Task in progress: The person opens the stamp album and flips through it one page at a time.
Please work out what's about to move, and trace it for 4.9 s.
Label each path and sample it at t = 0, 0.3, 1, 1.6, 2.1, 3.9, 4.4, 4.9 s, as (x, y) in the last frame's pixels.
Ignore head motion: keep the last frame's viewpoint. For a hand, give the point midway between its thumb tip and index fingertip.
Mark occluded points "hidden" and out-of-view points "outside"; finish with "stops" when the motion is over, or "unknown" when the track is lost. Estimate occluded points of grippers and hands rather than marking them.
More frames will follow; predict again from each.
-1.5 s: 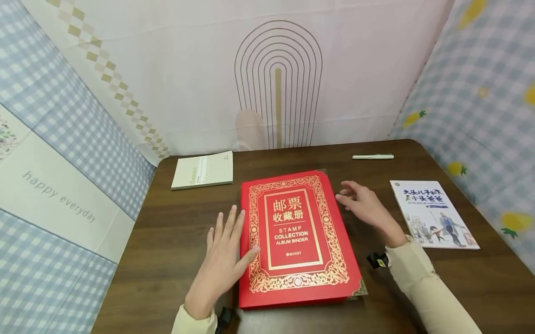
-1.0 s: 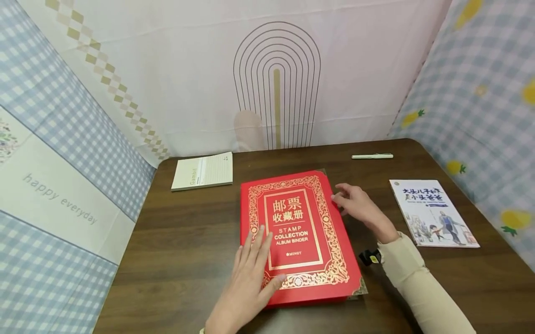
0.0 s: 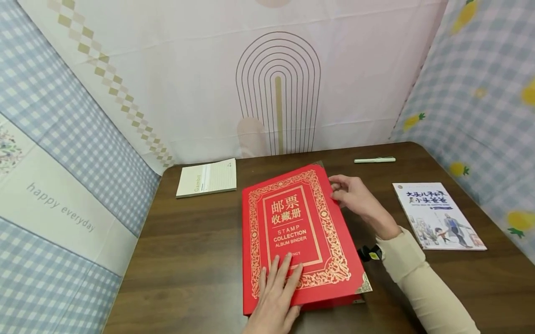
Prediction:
red stamp album binder: (297, 236) (295, 231) (290, 227) (274, 231) (262, 235) hidden hidden (242, 250)
left hand: (306, 284) (304, 286) (297, 279) (275, 280) (262, 277) unknown
right hand: (330, 187) (327, 183) (315, 172) (310, 170) (310, 183) (313, 210) stops

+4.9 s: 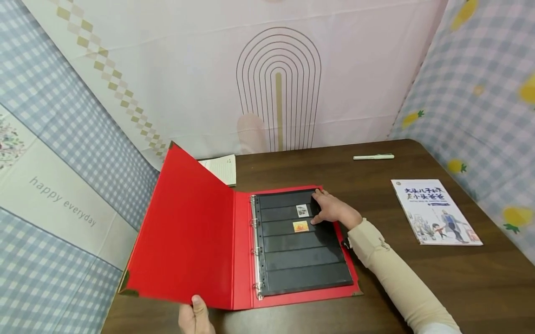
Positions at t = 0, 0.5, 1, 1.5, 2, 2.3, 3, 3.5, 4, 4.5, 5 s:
left hand: (196, 288) (188, 285) (165, 295) (152, 310) (165, 303) (175, 298) (212, 283) (232, 276) (237, 274) (243, 269) (262, 264)
right hand: (313, 206) (313, 206) (313, 206) (314, 206) (313, 206) (313, 205) (313, 206) (313, 203) (321, 203) (331, 204) (329, 202)

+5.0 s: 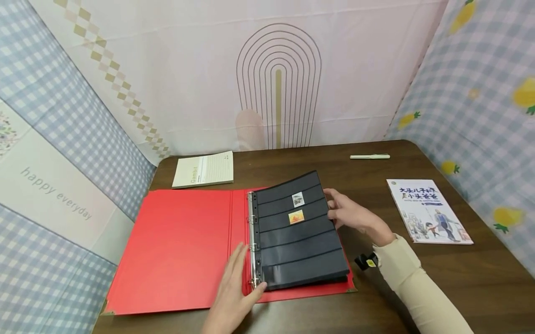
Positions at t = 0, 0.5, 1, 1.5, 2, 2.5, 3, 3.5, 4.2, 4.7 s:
black album page with white and orange stamps: (296, 231) (294, 227) (289, 224) (288, 222) (282, 218) (275, 214) (269, 206) (264, 203) (242, 229) (225, 223)
left hand: (259, 260) (288, 265) (306, 258) (303, 253) (296, 247) (285, 240) (283, 234) (279, 228) (233, 226) (201, 233)
right hand: (326, 200) (323, 194) (314, 187) (312, 183) (304, 178) (296, 177) (287, 175) (276, 172) (280, 172) (296, 177)

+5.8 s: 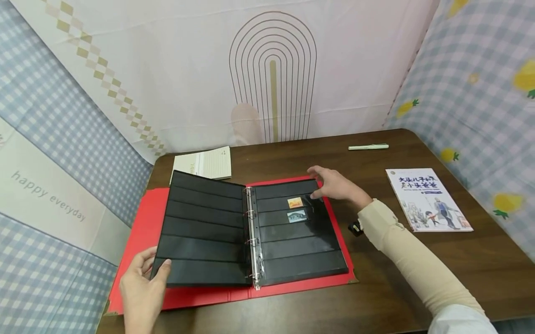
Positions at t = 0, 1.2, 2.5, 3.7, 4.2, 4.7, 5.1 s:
black album page with orange and pale blue stamps: (297, 231) (297, 231) (297, 232) (296, 231) (295, 225) (295, 222) (291, 219)
left hand: (166, 253) (169, 267) (212, 248) unknown
right hand: (311, 183) (309, 197) (307, 199) (314, 192) (318, 178) (309, 179) (301, 174)

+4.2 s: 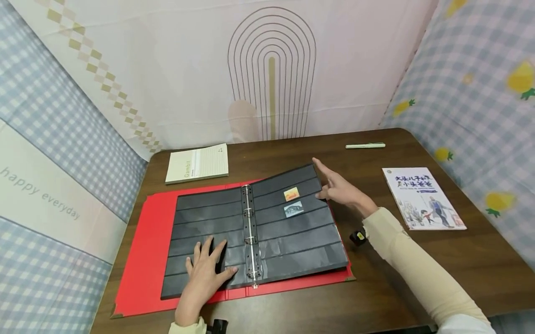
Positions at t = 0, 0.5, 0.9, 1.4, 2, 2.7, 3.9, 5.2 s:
black album page with orange and pale blue stamps: (294, 224) (294, 221) (292, 218) (285, 214) (277, 214) (264, 214) (237, 221) (214, 224)
left hand: (233, 254) (232, 255) (231, 255) (230, 254) (224, 244) (217, 208) (232, 186) (194, 198)
right hand: (316, 176) (308, 178) (300, 172) (291, 166) (280, 156) (262, 154) (221, 161) (228, 171)

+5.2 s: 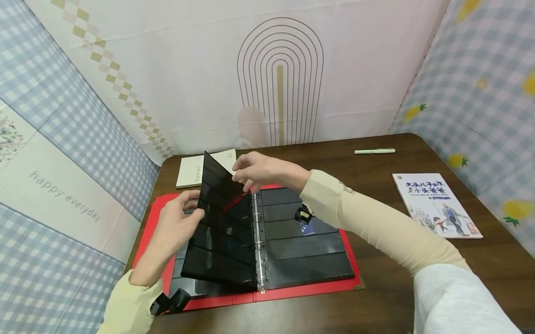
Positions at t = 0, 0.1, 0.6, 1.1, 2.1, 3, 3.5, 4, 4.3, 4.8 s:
black album page with orange and pale blue stamps: (222, 227) (219, 228) (213, 234) (211, 239) (213, 242) stops
left hand: (204, 201) (199, 203) (185, 215) (177, 226) (178, 236) (185, 241) (192, 249) (202, 243) (216, 249) (217, 251)
right hand: (237, 175) (241, 175) (261, 173) (282, 170) (307, 178) (312, 199) (314, 201) stops

